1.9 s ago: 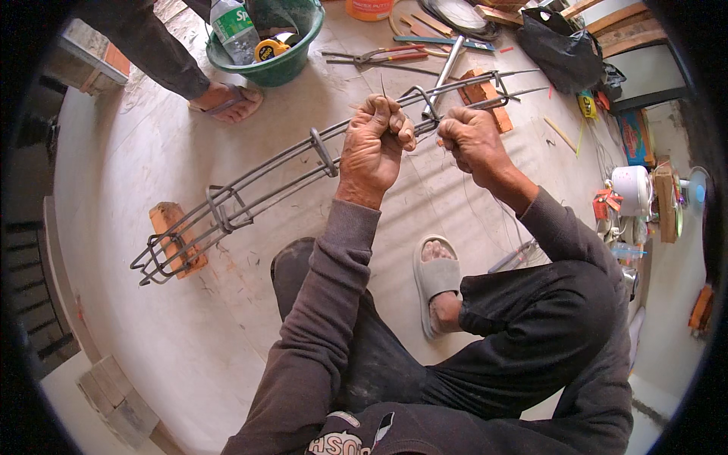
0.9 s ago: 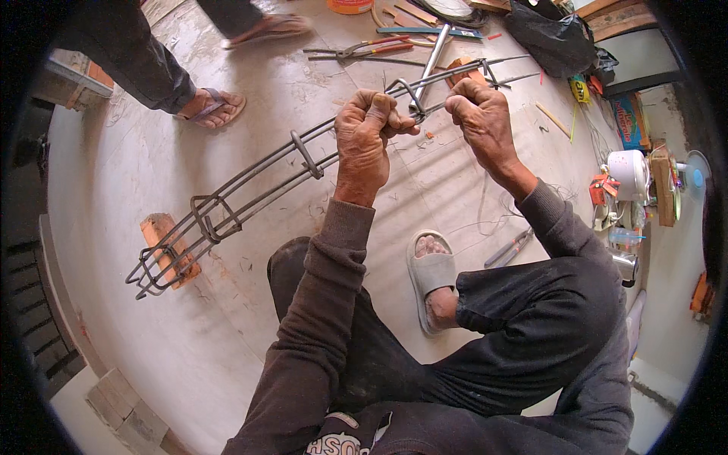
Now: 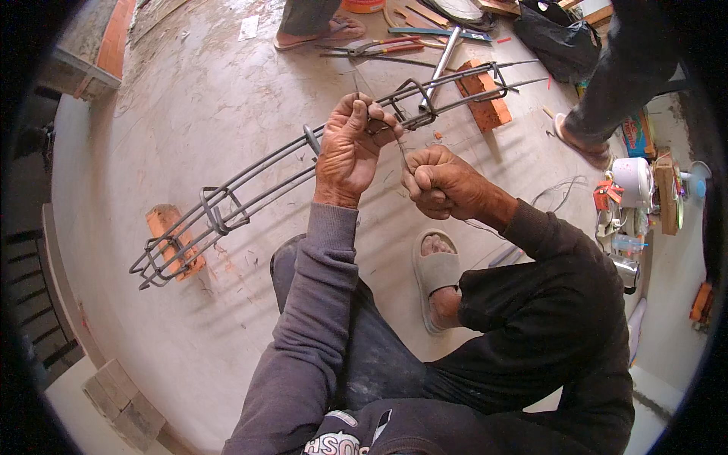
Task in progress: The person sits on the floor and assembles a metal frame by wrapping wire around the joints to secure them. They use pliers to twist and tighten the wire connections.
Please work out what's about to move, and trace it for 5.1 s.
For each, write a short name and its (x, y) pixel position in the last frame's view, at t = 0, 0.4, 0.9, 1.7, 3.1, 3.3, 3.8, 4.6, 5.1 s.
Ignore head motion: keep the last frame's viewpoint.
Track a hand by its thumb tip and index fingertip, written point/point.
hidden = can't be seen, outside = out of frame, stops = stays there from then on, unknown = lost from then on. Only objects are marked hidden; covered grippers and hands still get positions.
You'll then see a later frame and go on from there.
thin metal tie wire: (402, 151) (368, 153) (388, 152) (395, 163) (409, 141) (378, 170) (390, 123) (363, 142) (296, 150)
left hand: (356, 101)/(366, 97) (309, 95)/(318, 92) (354, 105)/(366, 101) (371, 106)/(390, 105) (358, 102)/(375, 103) (335, 99)/(350, 97) (386, 109)/(409, 110) (231, 102)/(229, 94) (114, 177)/(115, 178)
right hand: (415, 176)/(431, 184) (400, 181)/(392, 190) (398, 162)/(388, 168) (410, 184)/(402, 180) (429, 134)/(428, 143) (400, 181)/(405, 188) (394, 139)/(397, 154) (444, 173)/(440, 174) (511, 153)/(503, 146)

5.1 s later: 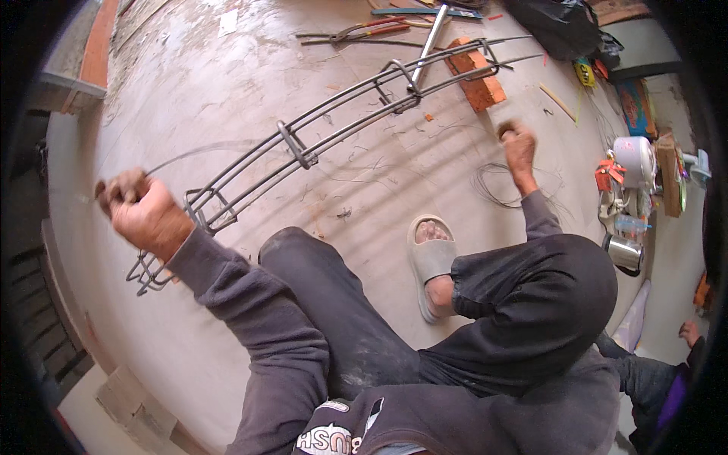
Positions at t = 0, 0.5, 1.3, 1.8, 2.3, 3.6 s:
thin metal tie wire: (273, 146) (288, 140) (331, 132) (310, 144) (323, 108) (311, 138)
left hand: (100, 192)/(101, 193) (151, 126)/(158, 109) (238, 101)/(256, 89) (214, 100)/(236, 95) (216, 91)/(236, 88) (206, 102)/(217, 92)
right hand: (506, 132)/(497, 126) (379, 166)/(365, 180) (384, 125)/(383, 127) (368, 136)/(374, 135) (362, 75)/(370, 77) (394, 148)/(400, 147)

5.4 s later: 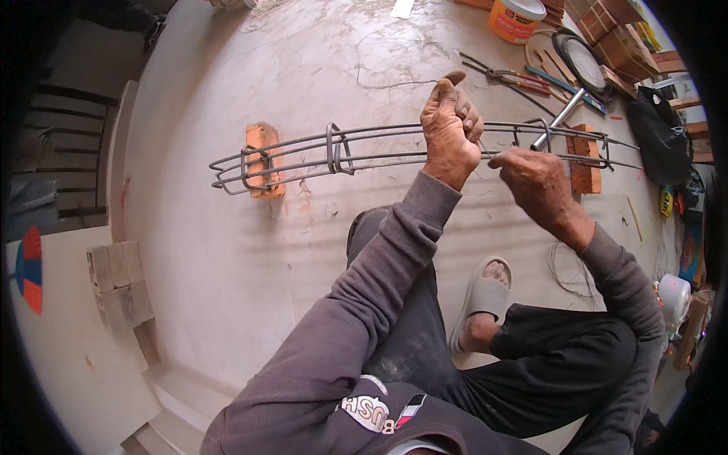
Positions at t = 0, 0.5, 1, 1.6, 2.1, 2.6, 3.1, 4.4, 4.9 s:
thin metal tie wire: (487, 150) (503, 133) (508, 119) (514, 126) (512, 115) (522, 121) (486, 103) (547, 92) (506, 140)
left hand: (448, 78)/(462, 78) (448, 68)/(466, 70) (454, 71)/(474, 77) (467, 80)/(482, 86) (509, 112)/(508, 112) (521, 120)/(522, 121) (430, 66)/(438, 70) (454, 67)/(471, 77) (334, 95)/(365, 95)
right hand: (503, 171)/(498, 168) (517, 131)/(527, 135) (526, 107)/(528, 114) (530, 111)/(529, 123) (515, 115)/(506, 123) (520, 121)/(512, 127) (533, 117)/(520, 133) (581, 94)/(575, 112) (557, 160)/(556, 163)

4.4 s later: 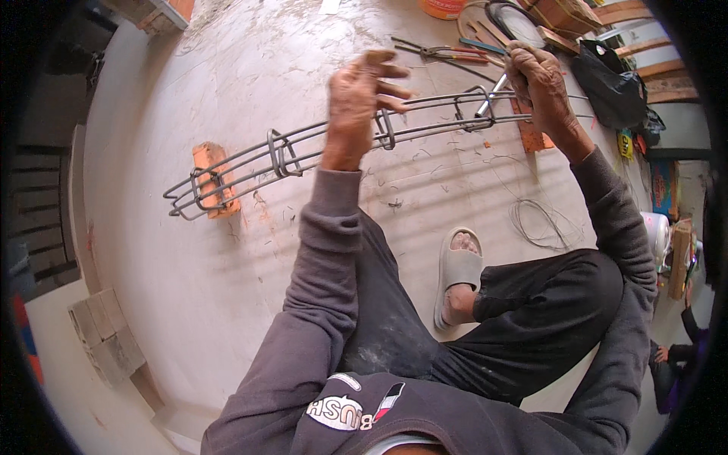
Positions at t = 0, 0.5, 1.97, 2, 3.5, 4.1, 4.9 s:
thin metal tie wire: (478, 59) (441, 112) (420, 190) (417, 188) (355, 211) (348, 212) (349, 214)
left hand: (379, 52)/(400, 59) (263, 102)/(294, 96) (376, 172)/(388, 180) (366, 172)/(379, 180) (301, 209)/(324, 213) (284, 204)/(307, 209) (285, 197)/(305, 200)
right hand: (513, 54)/(510, 72) (497, 121)/(497, 125) (416, 138)/(407, 149) (410, 147)/(404, 154) (395, 216)/(399, 219) (386, 210)/(393, 206) (390, 221)/(387, 204)

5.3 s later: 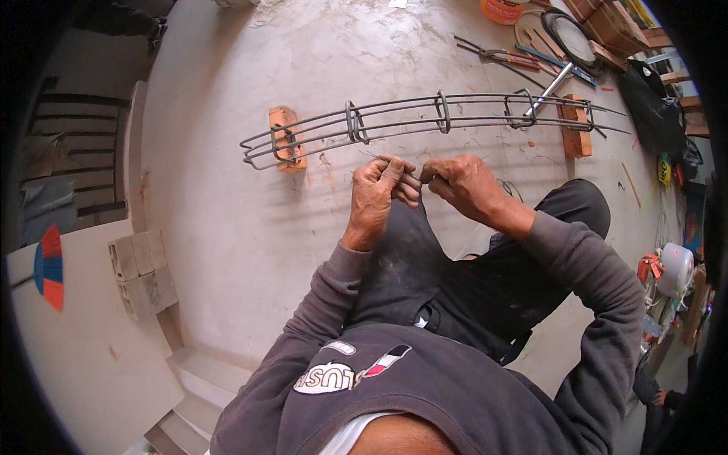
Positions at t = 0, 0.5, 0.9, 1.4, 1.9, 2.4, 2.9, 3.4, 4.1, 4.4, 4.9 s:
thin metal tie wire: (419, 176) (395, 164) (378, 163) (381, 169) (377, 157) (362, 140) (348, 116) (356, 114) (348, 110) stops
left hand: (400, 160)/(412, 169) (330, 144)/(327, 136) (331, 118)/(334, 100) (345, 114)/(351, 100) (346, 113)/(350, 104) (317, 104)/(318, 96) (333, 108)/(328, 119) (350, 103)/(345, 113) (350, 102)/(346, 108) stops
right hand: (432, 184)/(431, 179) (417, 173)/(409, 171) (397, 172)/(394, 177) (398, 179)/(396, 183) (391, 165)/(388, 170) (363, 145)/(363, 151) (356, 119)/(358, 120) (362, 127)/(366, 116) (356, 121)/(357, 121) (357, 119)/(355, 117) (356, 115)/(355, 113)

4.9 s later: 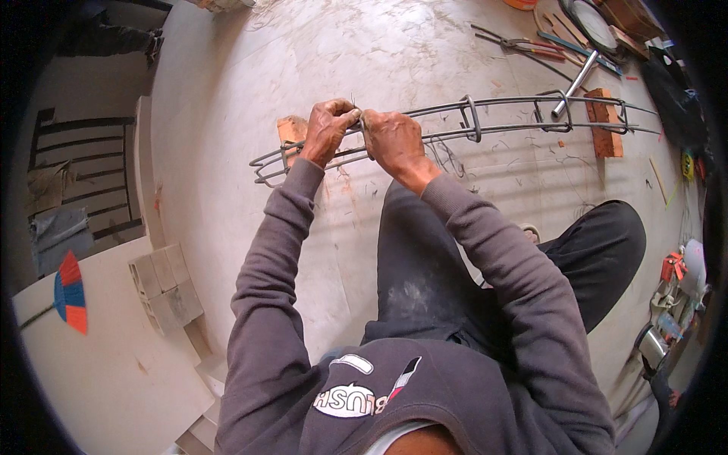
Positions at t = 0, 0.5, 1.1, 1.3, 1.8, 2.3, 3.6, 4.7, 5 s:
thin metal tie wire: (359, 117) (363, 109) (366, 110) (366, 110) (362, 114) (362, 117) (369, 112) (387, 115) (380, 119)
left hand: (361, 113)/(359, 114) (362, 128)/(362, 116) (364, 129)/(364, 112) (365, 130)/(364, 112) (360, 129)/(361, 117) (367, 124)/(361, 119) (362, 121)/(361, 120) stops
right hand: (373, 126)/(371, 124) (369, 110)/(371, 108) (375, 103)/(380, 106) (374, 101)/(379, 104) (367, 102)/(369, 106) (369, 106)/(367, 109) (384, 102)/(384, 104) (402, 148)/(409, 131) (398, 134)/(403, 139)

